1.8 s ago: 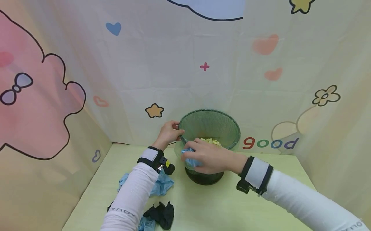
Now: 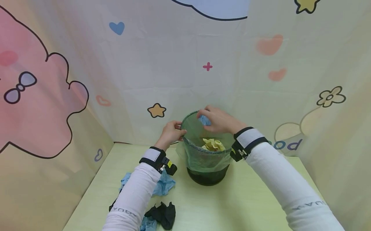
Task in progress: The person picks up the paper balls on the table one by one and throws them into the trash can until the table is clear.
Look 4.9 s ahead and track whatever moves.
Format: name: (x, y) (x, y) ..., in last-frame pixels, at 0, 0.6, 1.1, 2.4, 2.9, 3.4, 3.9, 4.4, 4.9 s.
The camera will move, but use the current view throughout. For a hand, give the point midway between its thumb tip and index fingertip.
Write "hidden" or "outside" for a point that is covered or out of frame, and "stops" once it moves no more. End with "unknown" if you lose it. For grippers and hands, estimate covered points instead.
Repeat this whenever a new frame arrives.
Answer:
right hand: (202, 122) (202, 122) (200, 124) (204, 123) (220, 119) (231, 120) (238, 124) stops

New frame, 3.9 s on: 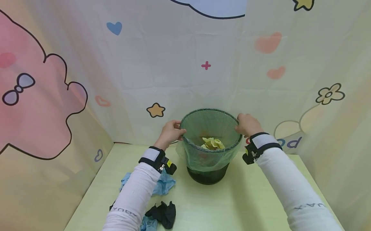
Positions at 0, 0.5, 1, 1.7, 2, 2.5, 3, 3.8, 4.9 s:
left hand: (187, 125) (187, 125) (187, 125) (179, 127) (177, 134) (176, 145) (173, 158) (171, 173) (170, 179)

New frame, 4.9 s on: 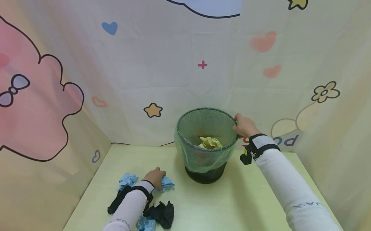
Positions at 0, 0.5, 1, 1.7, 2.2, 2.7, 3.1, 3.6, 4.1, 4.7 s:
crumpled light blue paper ball: (166, 184) (167, 180) (164, 171) (159, 153) (159, 141) (163, 129) (171, 121) (188, 118) (206, 123) (214, 128)
left hand: (168, 179) (169, 173) (166, 166) (162, 150) (162, 139) (165, 128) (172, 120) (187, 117) (204, 121) (212, 124)

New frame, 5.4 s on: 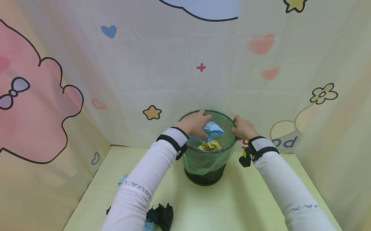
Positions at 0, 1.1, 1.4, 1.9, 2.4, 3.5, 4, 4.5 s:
crumpled light blue paper ball: (212, 130) (202, 146) stops
left hand: (212, 128) (209, 126) (204, 126) (190, 128) (176, 136) (175, 176) (176, 195) (174, 205)

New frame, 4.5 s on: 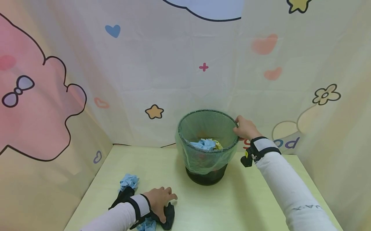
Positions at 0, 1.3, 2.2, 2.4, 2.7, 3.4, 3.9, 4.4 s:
crumpled black paper ball: (166, 216) (170, 210) (166, 191) (165, 186) (162, 181) (162, 167) (158, 156) (159, 146)
left hand: (176, 204) (174, 204) (170, 186) (168, 181) (166, 176) (166, 163) (162, 153) (163, 145)

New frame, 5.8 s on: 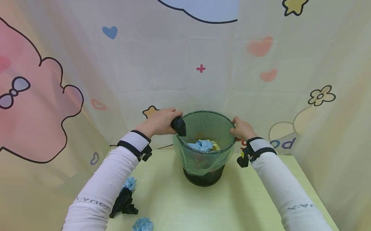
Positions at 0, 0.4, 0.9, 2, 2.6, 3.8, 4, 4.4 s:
crumpled black paper ball: (179, 126) (188, 123) (201, 122) (211, 128) (212, 130) (213, 149) stops
left hand: (182, 126) (191, 122) (202, 122) (212, 127) (214, 126) (197, 127) (192, 128) (182, 133)

